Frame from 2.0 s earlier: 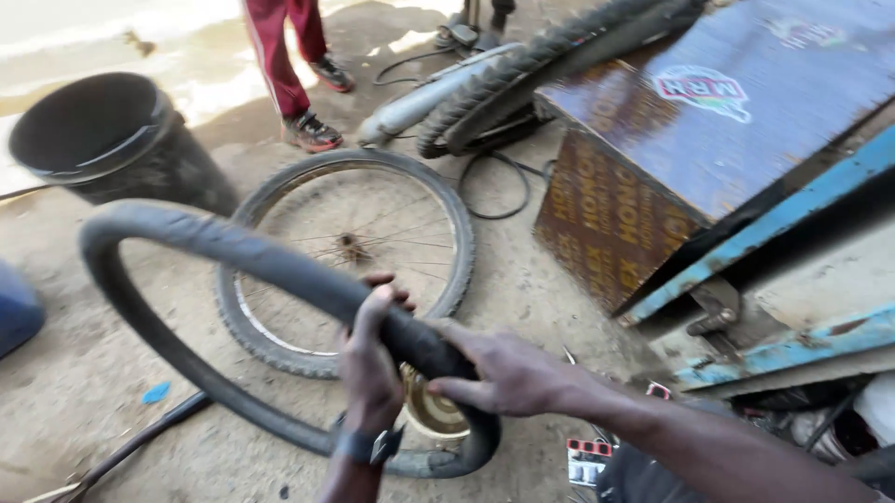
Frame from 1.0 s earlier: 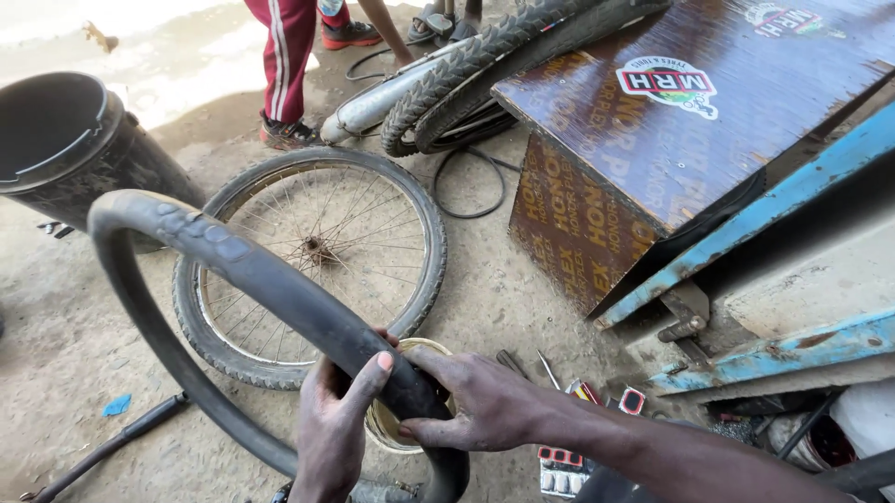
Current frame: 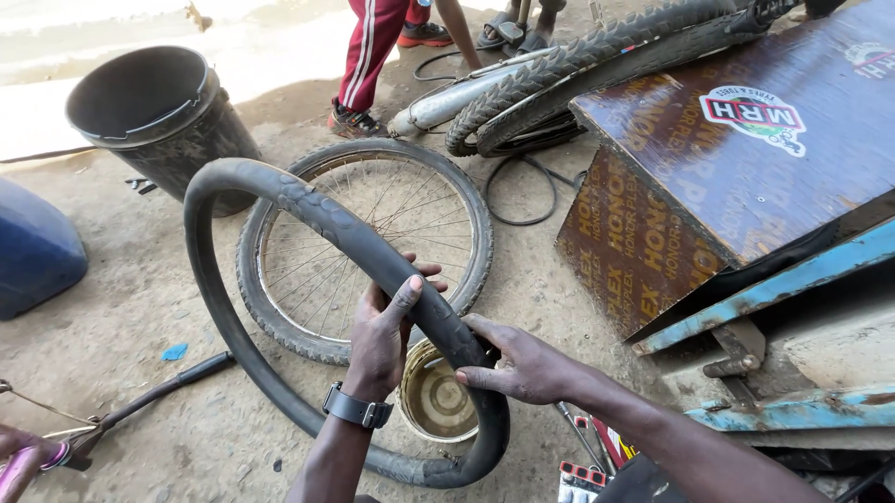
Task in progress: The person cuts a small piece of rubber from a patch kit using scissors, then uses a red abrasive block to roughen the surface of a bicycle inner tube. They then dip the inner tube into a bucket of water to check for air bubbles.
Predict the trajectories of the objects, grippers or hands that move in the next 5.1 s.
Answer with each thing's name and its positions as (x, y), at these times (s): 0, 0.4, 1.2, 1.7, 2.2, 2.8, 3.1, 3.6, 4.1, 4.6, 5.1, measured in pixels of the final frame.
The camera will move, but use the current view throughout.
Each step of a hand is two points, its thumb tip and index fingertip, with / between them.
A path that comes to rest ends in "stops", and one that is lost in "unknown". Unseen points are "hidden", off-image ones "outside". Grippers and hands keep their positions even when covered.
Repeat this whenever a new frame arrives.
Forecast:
black bicycle inner tube: (350, 232) (347, 234) (339, 235) (334, 241) (337, 232) (305, 252) (306, 247) (395, 261) (425, 230) (430, 220) (403, 219)
left hand: (421, 280)/(414, 254) (421, 280)/(415, 256) (421, 278)/(411, 258) (417, 275)/(405, 256) (429, 301)/(404, 251) (381, 294)/(371, 255) (419, 301)/(402, 279) (472, 331)/(449, 327) (543, 390)/(522, 363) (540, 344)/(523, 340) (477, 286)/(482, 302)
right hand: (453, 372)/(446, 330) (456, 371)/(447, 330) (450, 369)/(446, 330) (442, 359)/(441, 316) (433, 358)/(447, 348) (430, 387)/(441, 355) (448, 367)/(441, 329) (474, 300)/(458, 287) (462, 294)/(467, 287) (510, 247)/(540, 186) (570, 269)/(592, 94)

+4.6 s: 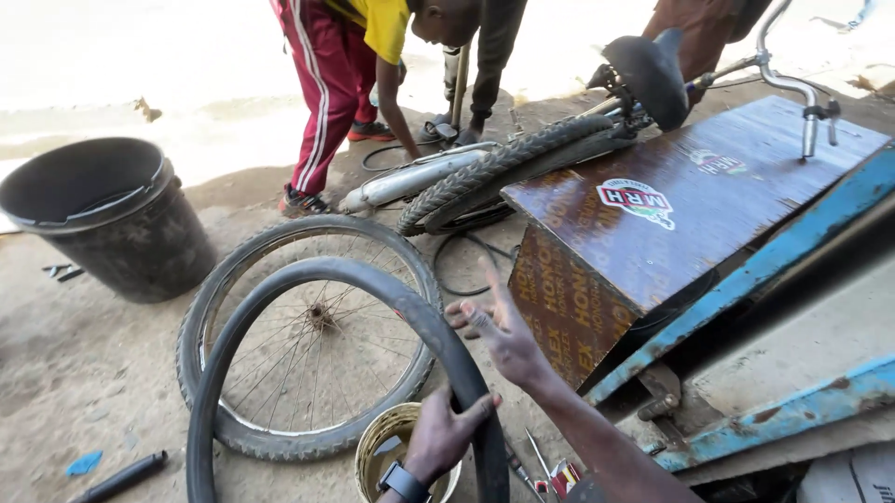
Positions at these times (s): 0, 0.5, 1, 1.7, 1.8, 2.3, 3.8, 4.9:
black bicycle inner tube: (392, 291) (369, 290) (349, 284) (336, 285) (334, 286) (332, 289) (439, 423) (412, 449)
left hand: (496, 395)/(480, 395) (438, 345)/(442, 361) (410, 336)/(419, 356) (398, 329)/(412, 356) (392, 325)/(403, 345) (310, 329)/(359, 348) outside outside
right hand: (465, 308)/(484, 258) (517, 306)/(517, 195) (499, 302)/(482, 218) (477, 333)/(459, 255) (447, 349)/(429, 307) (457, 414)/(452, 381) (479, 440)/(460, 398) (453, 451)/(435, 419)

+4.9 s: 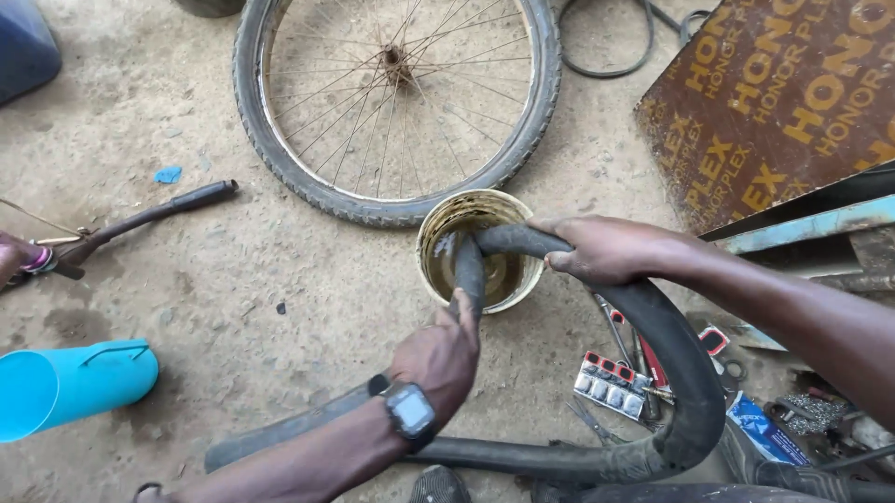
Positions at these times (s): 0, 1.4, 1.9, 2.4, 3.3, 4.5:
black bicycle inner tube: (496, 240) (506, 227) (509, 227) (507, 222) (472, 253) (460, 257)
left hand: (454, 346)/(456, 302) (469, 297)/(464, 303) (479, 288)/(465, 294) (457, 281)/(453, 252) (439, 316)/(447, 276) (446, 296)/(451, 263)
right hand: (554, 257)/(535, 213) (539, 238)/(529, 209) (543, 244)/(529, 214) (553, 242)/(532, 210) (518, 259)/(507, 239) (519, 252)/(515, 237)

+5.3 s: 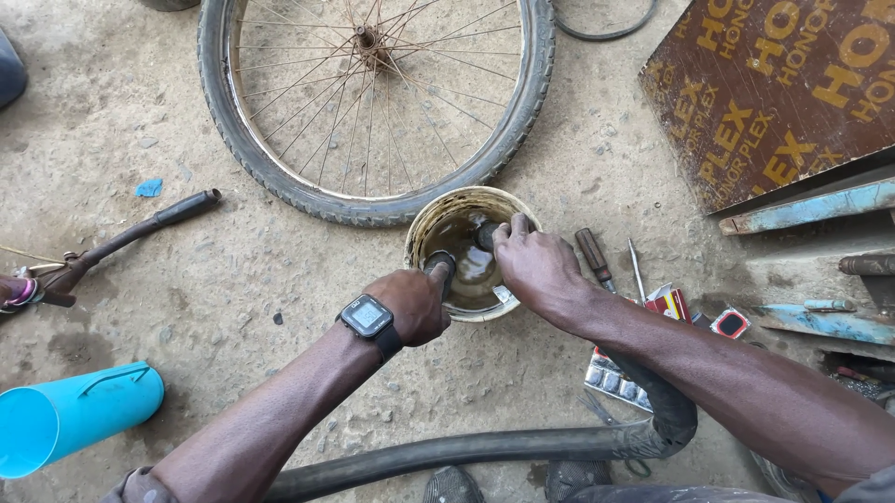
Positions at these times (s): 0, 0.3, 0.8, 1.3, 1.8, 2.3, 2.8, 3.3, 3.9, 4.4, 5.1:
black bicycle inner tube: (447, 260) (448, 259) (448, 260) (484, 252) (451, 233) (439, 258) (481, 258) (481, 258) (479, 251) (490, 247) (492, 250)
left hand: (442, 307)/(444, 271) (444, 308)/(442, 272) (443, 309)/(444, 269) (378, 318)/(401, 272) (292, 335)/(334, 267) (286, 349)/(331, 282) (380, 346)/(404, 284) (445, 334)/(460, 304) (464, 305)/(453, 306) (464, 287)/(452, 299) (462, 272)/(451, 280)
right hand: (515, 250)/(507, 231) (516, 250)/(508, 232) (515, 250)/(510, 234) (569, 261)/(561, 227) (648, 235)/(618, 206) (643, 255)/(622, 227) (642, 278)/(623, 216) (556, 299)/(528, 235) (522, 272)/(510, 249) (541, 277)/(513, 242) (550, 280)/(521, 239)

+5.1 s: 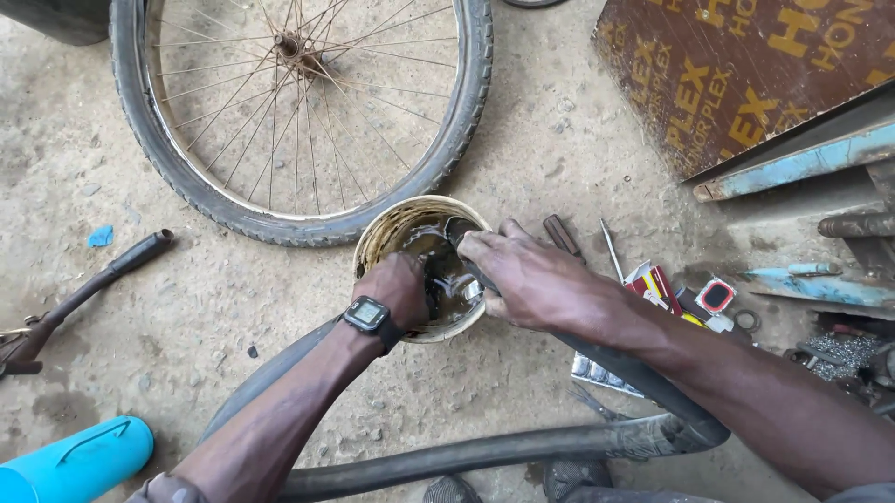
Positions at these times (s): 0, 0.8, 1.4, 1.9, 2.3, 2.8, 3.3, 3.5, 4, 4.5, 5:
black bicycle inner tube: (442, 263) (440, 265) (435, 258) (442, 248) (435, 260) (432, 271) (453, 254) (453, 251) (452, 248) (434, 262) (414, 274)
left hand: (420, 285)/(412, 293) (415, 296)/(406, 283) (415, 273)/(414, 291) (418, 274)/(409, 285) (413, 263)/(401, 284) (414, 272)/(398, 283) (412, 263)/(400, 287) (412, 262)/(401, 289) (418, 268)/(405, 290) (398, 286)/(391, 272) (343, 279)/(346, 271)
right hand: (498, 295)/(463, 253) (494, 291)/(468, 256) (491, 297)/(463, 262) (482, 301)/(458, 265) (478, 296)/(459, 266) (475, 298)/(458, 267) (477, 284)/(461, 259) (479, 282)/(463, 258) (480, 279)/(464, 255) (479, 278)/(462, 252) (501, 295)/(464, 250)

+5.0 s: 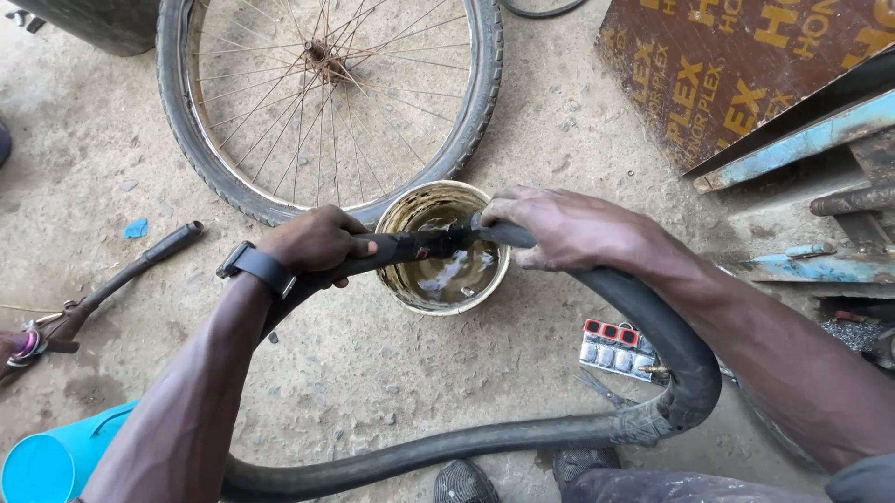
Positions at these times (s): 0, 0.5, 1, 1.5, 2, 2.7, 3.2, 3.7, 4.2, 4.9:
left hand: (369, 249)/(370, 246) (404, 250)/(376, 241) (394, 210)/(393, 230) (391, 203)/(389, 226) (406, 240)/(388, 239) (353, 258)/(357, 251) (394, 250)/(390, 245) (393, 254)/(384, 255) (398, 242)/(391, 255) (397, 240)/(392, 257)
right hand: (513, 256)/(479, 220) (496, 247)/(470, 217) (495, 247)/(471, 227) (496, 250)/(474, 236) (496, 249)/(472, 233) (524, 252)/(491, 227) (496, 244)/(470, 217) stops

